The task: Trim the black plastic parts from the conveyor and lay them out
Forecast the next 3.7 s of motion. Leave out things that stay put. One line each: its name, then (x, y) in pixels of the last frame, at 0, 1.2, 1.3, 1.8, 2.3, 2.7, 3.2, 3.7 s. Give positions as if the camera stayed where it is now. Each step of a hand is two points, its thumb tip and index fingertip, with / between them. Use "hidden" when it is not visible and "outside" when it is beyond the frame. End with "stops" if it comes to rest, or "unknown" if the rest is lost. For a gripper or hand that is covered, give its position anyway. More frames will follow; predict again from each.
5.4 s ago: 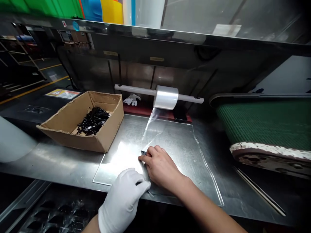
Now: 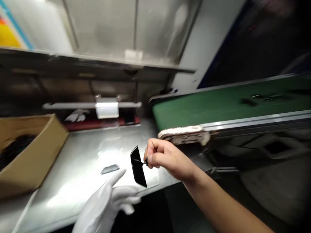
black trapezoid plastic part: (138, 166) (96, 225) (95, 226) (93, 230) (91, 229) (91, 231) (93, 229) (89, 230)
small black plastic sprue: (145, 162) (104, 216) (105, 215) (103, 218) (101, 217) (102, 221) (104, 218) (98, 223)
left hand: (109, 182)/(126, 172) (88, 216)/(107, 198) (88, 216)/(107, 197) (85, 218)/(107, 199) (84, 215)/(108, 199) (79, 205)/(104, 202) unknown
right hand: (150, 158)/(151, 157) (105, 211)/(109, 214) (105, 210)/(109, 215) (102, 212)/(108, 220) (102, 213)/(107, 221) (101, 217)/(106, 224) (104, 215)/(107, 221) (107, 225)/(100, 227)

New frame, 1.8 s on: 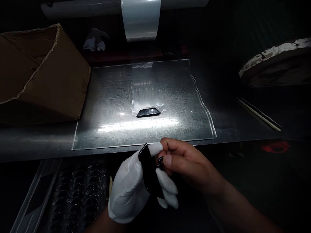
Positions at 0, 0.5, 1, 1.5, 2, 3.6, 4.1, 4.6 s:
black trapezoid plastic part: (150, 172) (148, 170) (145, 168) (146, 166) (143, 167) hidden hidden hidden
small black plastic sprue: (160, 162) (158, 161) (156, 162) (156, 159) (153, 164) hidden hidden hidden
slim metal trimming knife: (259, 114) (259, 114) (259, 114) (259, 114) (259, 114) (259, 114) (259, 114) (222, 120)
left hand: (137, 157)/(162, 143) (137, 155)/(161, 143) (125, 141)/(151, 143) unknown
right hand: (161, 158)/(166, 165) (160, 158)/(166, 166) (155, 159)/(160, 165) (157, 157)/(160, 162) (166, 169)/(156, 169) (106, 137)/(99, 136) (180, 121)/(174, 118) (229, 123)/(216, 117)

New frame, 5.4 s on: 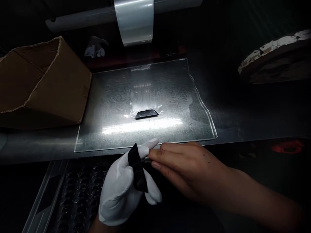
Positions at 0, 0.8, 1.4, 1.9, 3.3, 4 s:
black trapezoid plastic part: (138, 168) (140, 173) (145, 176) (140, 174) (141, 175) (143, 172)
slim metal trimming knife: (150, 159) (151, 169) (155, 174) (154, 175) (147, 155) (150, 151)
left hand: (133, 164)/(150, 144) (136, 168)/(153, 156) (142, 170)/(158, 157) (134, 167)/(152, 158) (138, 173)/(152, 169) (144, 167)/(155, 166)
right hand: (156, 166)/(143, 157) (159, 175)/(148, 172) (163, 178)/(150, 175) (163, 181)/(146, 172) (157, 159)/(144, 149) (160, 153)/(149, 145)

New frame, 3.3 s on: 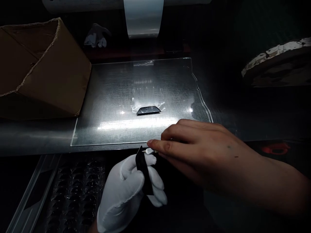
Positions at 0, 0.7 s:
left hand: (142, 169)/(155, 165) (147, 163)/(157, 162)

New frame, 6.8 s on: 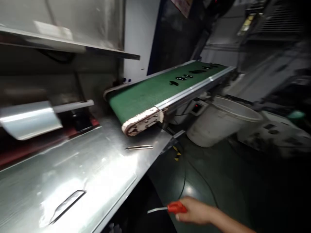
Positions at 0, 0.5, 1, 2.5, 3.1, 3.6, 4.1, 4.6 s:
black trapezoid plastic part: (68, 205) (68, 205) (68, 205) (68, 205) (68, 205) (68, 205) (68, 205) (81, 188)
black trapezoid plastic part: hidden outside outside (72, 184) stops
slim metal trimming knife: (139, 148) (139, 148) (139, 148) (139, 148) (135, 148) (56, 194) (118, 153) (139, 143)
red air blow gun: (175, 208) hidden hidden hidden hidden hidden hidden (163, 155)

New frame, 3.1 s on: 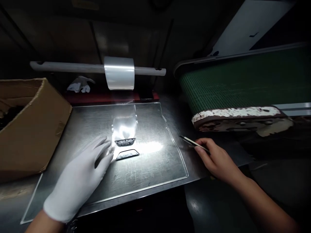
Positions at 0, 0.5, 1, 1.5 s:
black trapezoid plastic part: (127, 155) (127, 155) (127, 155) (134, 151)
slim metal trimming knife: (194, 144) (120, 146) (173, 139) (208, 143)
left hand: (113, 155)/(113, 144) (112, 151)/(114, 144) (112, 152)/(112, 144) (130, 153)/(135, 149)
right hand: (193, 145)/(192, 143) (130, 143)/(128, 143) (181, 140)/(177, 138) (167, 144)/(161, 141)

